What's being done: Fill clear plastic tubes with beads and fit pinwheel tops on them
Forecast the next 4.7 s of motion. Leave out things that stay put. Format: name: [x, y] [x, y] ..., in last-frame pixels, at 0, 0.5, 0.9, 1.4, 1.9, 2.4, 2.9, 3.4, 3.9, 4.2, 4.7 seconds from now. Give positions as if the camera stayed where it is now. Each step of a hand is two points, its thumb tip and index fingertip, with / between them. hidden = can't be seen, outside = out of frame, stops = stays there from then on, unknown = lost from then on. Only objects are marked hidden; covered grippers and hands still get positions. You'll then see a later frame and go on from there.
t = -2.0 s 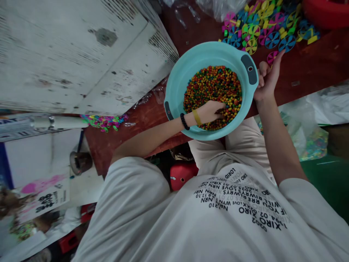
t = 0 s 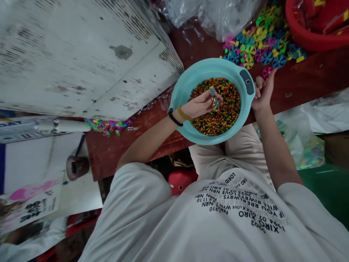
light blue basin of beads: [212, 101] [204, 107] [188, 115] stops
clear plastic tube: [214, 100] [196, 87] [194, 95] [196, 93] [192, 100] [181, 111] [175, 114] [162, 155] [165, 155] [175, 143] [176, 147]
pink pinwheel top: [267, 72] [267, 72] [247, 68] [205, 58] [191, 73] [172, 99] [151, 105] [121, 142] [139, 148] [136, 132] [137, 141]
left hand: [216, 99]/[222, 98] [192, 85]/[191, 69] [191, 96]/[185, 83] [196, 99]/[194, 89] [184, 98]/[191, 88] unknown
right hand: [273, 64]/[260, 86] [279, 69]/[262, 93] [266, 72]/[269, 77] [207, 77]/[208, 77] [187, 86]/[190, 89] [181, 109]/[176, 95] [176, 126]/[181, 124] [156, 153]/[167, 154] [163, 157]/[181, 160] [169, 133]/[186, 159] [175, 135]/[186, 162]

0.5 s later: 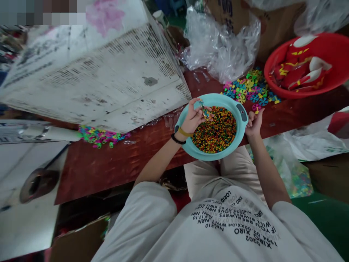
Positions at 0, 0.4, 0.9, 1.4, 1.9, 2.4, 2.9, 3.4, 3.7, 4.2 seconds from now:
light blue basin of beads: [212, 127] [199, 131] stops
clear plastic tube: [204, 112] [203, 117] [206, 116] [202, 120] [194, 127] [186, 130] [176, 160] [178, 161] [188, 152] [187, 156]
pink pinwheel top: [256, 108] [243, 103] [216, 95] [206, 103] [187, 118] [167, 122] [143, 147] [155, 154] [155, 140] [153, 148]
left hand: [203, 110]/[202, 99] [202, 118]/[197, 108] [205, 120]/[204, 113] [198, 118]/[202, 112] unknown
right hand: [264, 106]/[253, 121] [255, 107]/[258, 111] [217, 106]/[217, 106] [202, 110]/[202, 113] [194, 126]/[191, 116] [187, 139]/[189, 139] [176, 156]/[177, 163] [182, 159]/[189, 169] [184, 142]/[194, 167] [186, 147]/[194, 170]

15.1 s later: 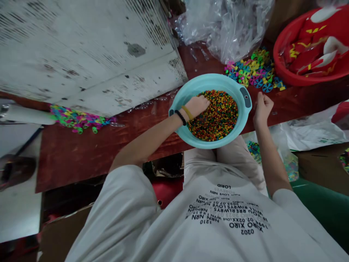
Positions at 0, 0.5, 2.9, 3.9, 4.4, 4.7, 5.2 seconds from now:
light blue basin of beads: [211, 111] [209, 113] [207, 114] [205, 114] [208, 119] [207, 122] [207, 115]
clear plastic tube: hidden [229, 104] hidden [219, 120] [208, 107] [213, 107] [221, 106]
left hand: [207, 106]/[207, 107] [229, 104]/[228, 106] [224, 113]/[220, 112] [220, 129]/[225, 120] [205, 100]/[204, 95] unknown
right hand: [261, 90]/[260, 106] [259, 88]/[256, 103] [252, 88]/[251, 101] [247, 90]/[243, 103] [249, 91]/[246, 104] [248, 91]/[246, 104] [253, 88]/[251, 101]

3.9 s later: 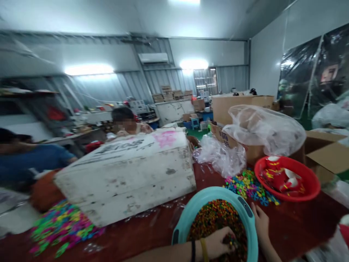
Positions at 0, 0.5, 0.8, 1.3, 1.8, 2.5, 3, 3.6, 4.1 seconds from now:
light blue basin of beads: [216, 231] [219, 238] [219, 245] [218, 234] stops
clear plastic tube: [231, 242] [219, 222] [224, 221] [231, 221] [238, 220] [215, 219] [213, 218] [207, 219] [217, 214]
blue pinwheel top: hidden hidden hidden hidden hidden hidden [262, 197] [256, 190] [222, 200]
left hand: [234, 261]/[238, 244] [217, 213]/[215, 207] unknown
right hand: [251, 205]/[253, 218] [253, 206]/[257, 221] [253, 206]/[257, 220] [256, 202]/[260, 217] [257, 202]/[261, 216] [257, 201]/[262, 217] [258, 196]/[261, 197] [253, 185]/[253, 186] [225, 192]/[226, 201]

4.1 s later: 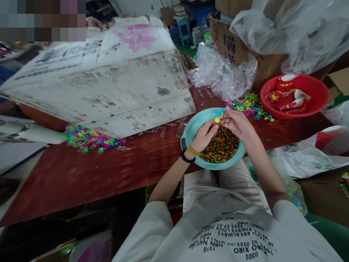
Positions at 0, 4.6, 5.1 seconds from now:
blue pinwheel top: [221, 114] [172, 235] outside
left hand: [220, 125]/[219, 128] [171, 234]/[186, 211] outside

